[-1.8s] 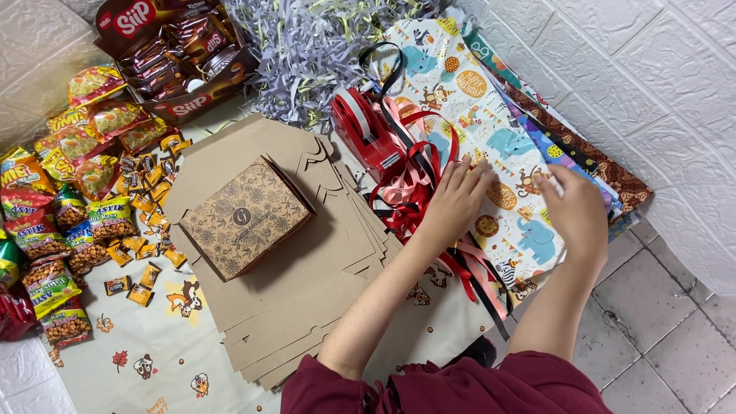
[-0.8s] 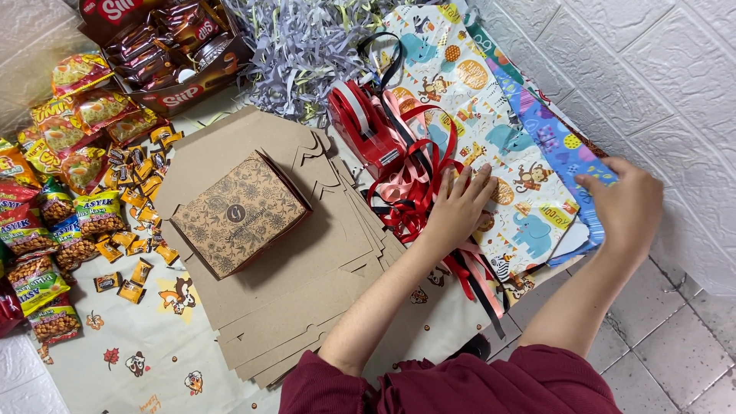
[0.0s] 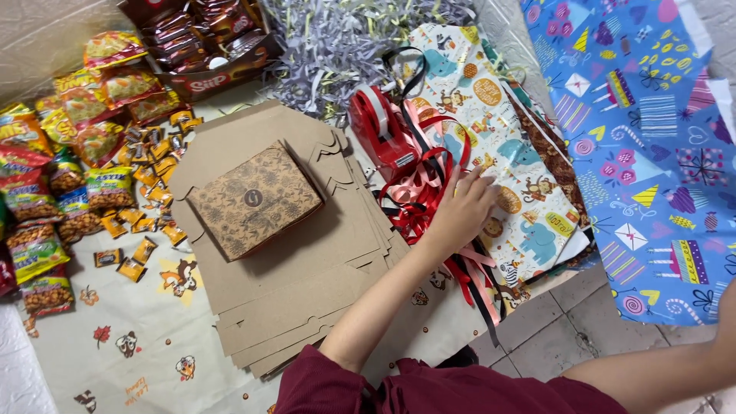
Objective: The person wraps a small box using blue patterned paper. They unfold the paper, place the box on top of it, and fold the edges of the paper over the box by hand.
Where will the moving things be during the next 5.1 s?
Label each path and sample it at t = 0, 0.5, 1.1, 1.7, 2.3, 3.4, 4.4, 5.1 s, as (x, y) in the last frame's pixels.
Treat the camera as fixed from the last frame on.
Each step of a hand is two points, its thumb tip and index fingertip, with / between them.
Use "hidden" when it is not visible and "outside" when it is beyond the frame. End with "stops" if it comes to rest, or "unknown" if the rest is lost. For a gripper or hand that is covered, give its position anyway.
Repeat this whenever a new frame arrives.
blue patterned wrapping paper: (644, 144) (472, 104) (343, 133) (326, 141) (326, 141) (326, 141) (334, 143) (319, 153)
small brown floral cardboard box: (254, 200) (254, 200) (254, 200) (250, 197) (212, 219) (82, 331) (78, 336) (78, 336)
left hand: (496, 204)/(498, 188) (204, 237)/(202, 224) (184, 239)/(162, 227) (204, 235)/(188, 228) (156, 248)/(139, 245) (35, 363)/(32, 367) (169, 265)/(170, 240) (221, 255)/(226, 235)
right hand: (722, 217)/(725, 210) (525, 183)/(546, 171) (409, 206)/(414, 191) (282, 211)/(299, 171) (258, 244)/(259, 205) (158, 335)/(139, 299) (377, 157)/(386, 147) (368, 175)/(368, 162)

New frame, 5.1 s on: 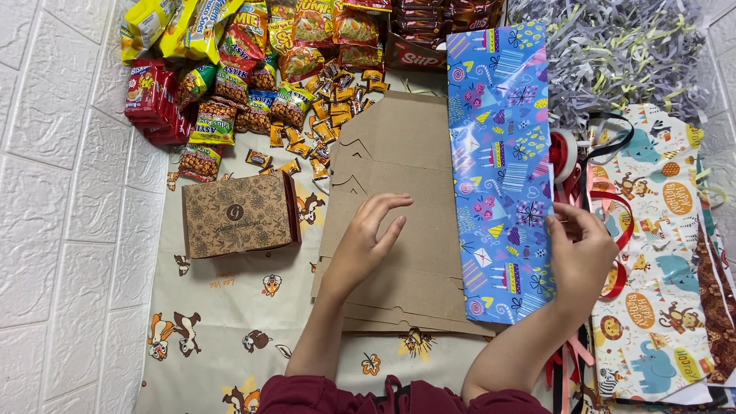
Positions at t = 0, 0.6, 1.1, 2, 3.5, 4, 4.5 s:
blue patterned wrapping paper: (503, 173) (402, 139) (412, 198) (429, 186) (420, 204) stops
left hand: (403, 218)/(411, 203) (412, 208)/(395, 183) (374, 212)/(369, 186) (337, 198)/(324, 168) (417, 226)/(416, 202) (419, 225)/(419, 196) (418, 219)/(410, 192)
right hand: (549, 218)/(556, 207) (419, 257)/(406, 236) (482, 232)/(479, 208) (530, 224)/(544, 201) (390, 172)/(391, 150) (396, 120)/(404, 96) (398, 129)/(405, 101)

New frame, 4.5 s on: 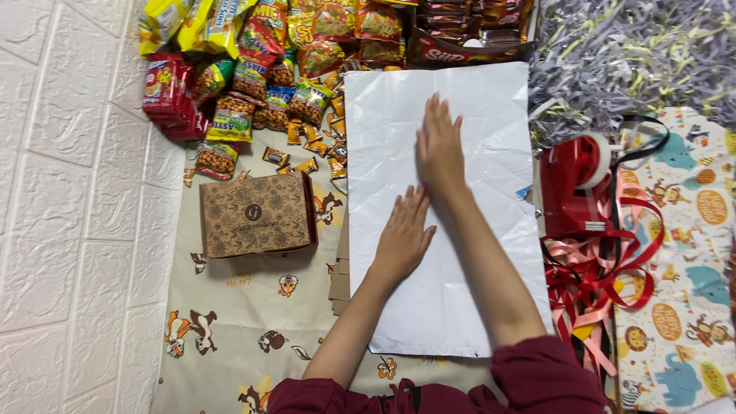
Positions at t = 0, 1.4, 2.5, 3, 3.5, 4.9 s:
blue patterned wrapping paper: (443, 209) (439, 206) (443, 209) (444, 249) stops
small brown floral cardboard box: (255, 214) (255, 214) (255, 214) (255, 214) (247, 207) (452, 194)
left hand: (436, 224)/(429, 196) (430, 164)/(428, 139) (428, 158)/(427, 137) (190, 200)/(188, 192) (192, 211)/(188, 206) (409, 213)/(391, 184)
right hand: (418, 130)/(427, 100) (414, 207)/(416, 181) (370, 369)/(361, 319) (328, 240)/(323, 205) (279, 239)/(308, 189) (493, 215)/(510, 188)

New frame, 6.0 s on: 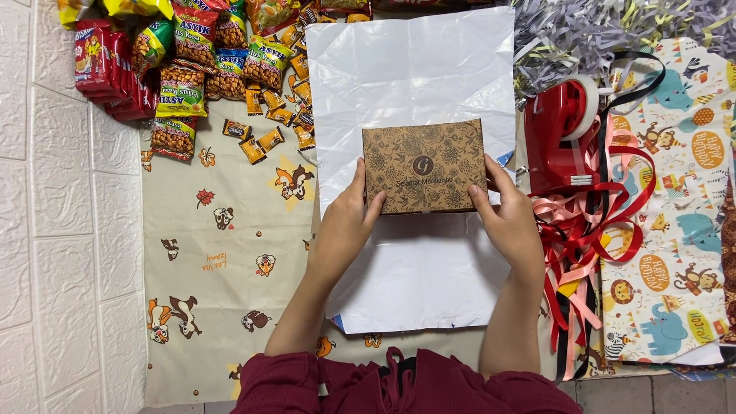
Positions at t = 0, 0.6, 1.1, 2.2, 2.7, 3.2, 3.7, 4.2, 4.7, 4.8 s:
left hand: (384, 196)/(360, 163) (384, 196)/(360, 163) (384, 195)/(358, 163) (421, 211)/(426, 172) (418, 221)/(426, 174) (412, 222)/(426, 175) stops
right hand: (474, 187)/(486, 155) (468, 183)/(481, 155) (470, 186)/(483, 155) (499, 207)/(489, 189) (506, 209)/(503, 172) (507, 201)/(502, 174) (504, 163)/(509, 161) (512, 164)/(514, 157) stops

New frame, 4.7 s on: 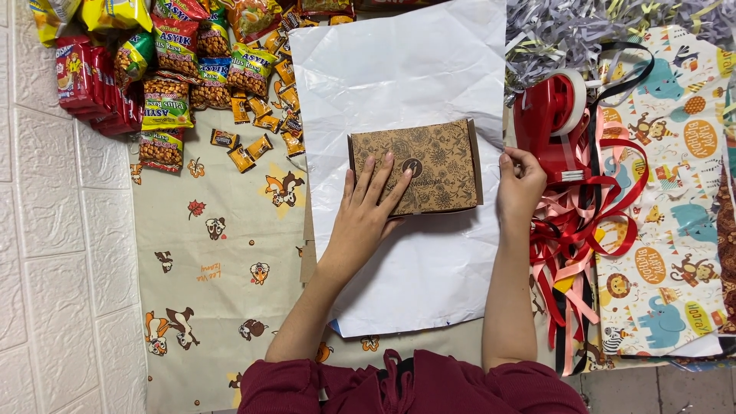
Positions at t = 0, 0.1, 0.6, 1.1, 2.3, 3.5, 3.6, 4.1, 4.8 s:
blue patterned wrapping paper: (409, 221) (409, 221) (407, 223) (407, 223) (399, 159) (401, 154) (401, 155) (398, 167) (394, 192)
small brown floral cardboard box: (413, 168) (413, 168) (413, 168) (413, 168) (413, 168) (413, 168) (413, 168) (372, 145) (371, 181)
right hand: (503, 158)/(504, 149) (502, 160)/(504, 152) (491, 218)/(489, 209) (448, 324)/(408, 293) (418, 134)/(420, 133) (411, 129)/(409, 123) (412, 130)/(409, 124) (413, 140)/(403, 137) (404, 164)/(393, 167)

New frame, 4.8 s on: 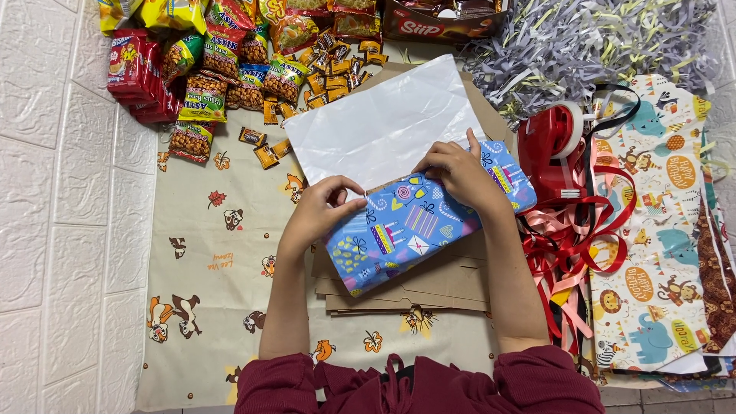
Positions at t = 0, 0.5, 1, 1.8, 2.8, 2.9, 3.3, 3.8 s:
blue patterned wrapping paper: (414, 195) (418, 203) (426, 206) (411, 187) (408, 182) (405, 180) (401, 177) (400, 179)
left hand: (366, 203)/(360, 193) (399, 222)/(395, 190) (404, 219)/(396, 197) (409, 220)/(392, 206) (411, 226)/(393, 223) (408, 228)/(392, 222) (327, 178)/(314, 165) (309, 199)/(282, 182)
right hand: (426, 171)/(416, 172) (434, 184)/(432, 164) (480, 243)/(508, 230) (441, 195)/(486, 154) (416, 213)/(416, 179) (400, 225)/(395, 194) (399, 221)/(389, 201) (401, 222)/(391, 205)

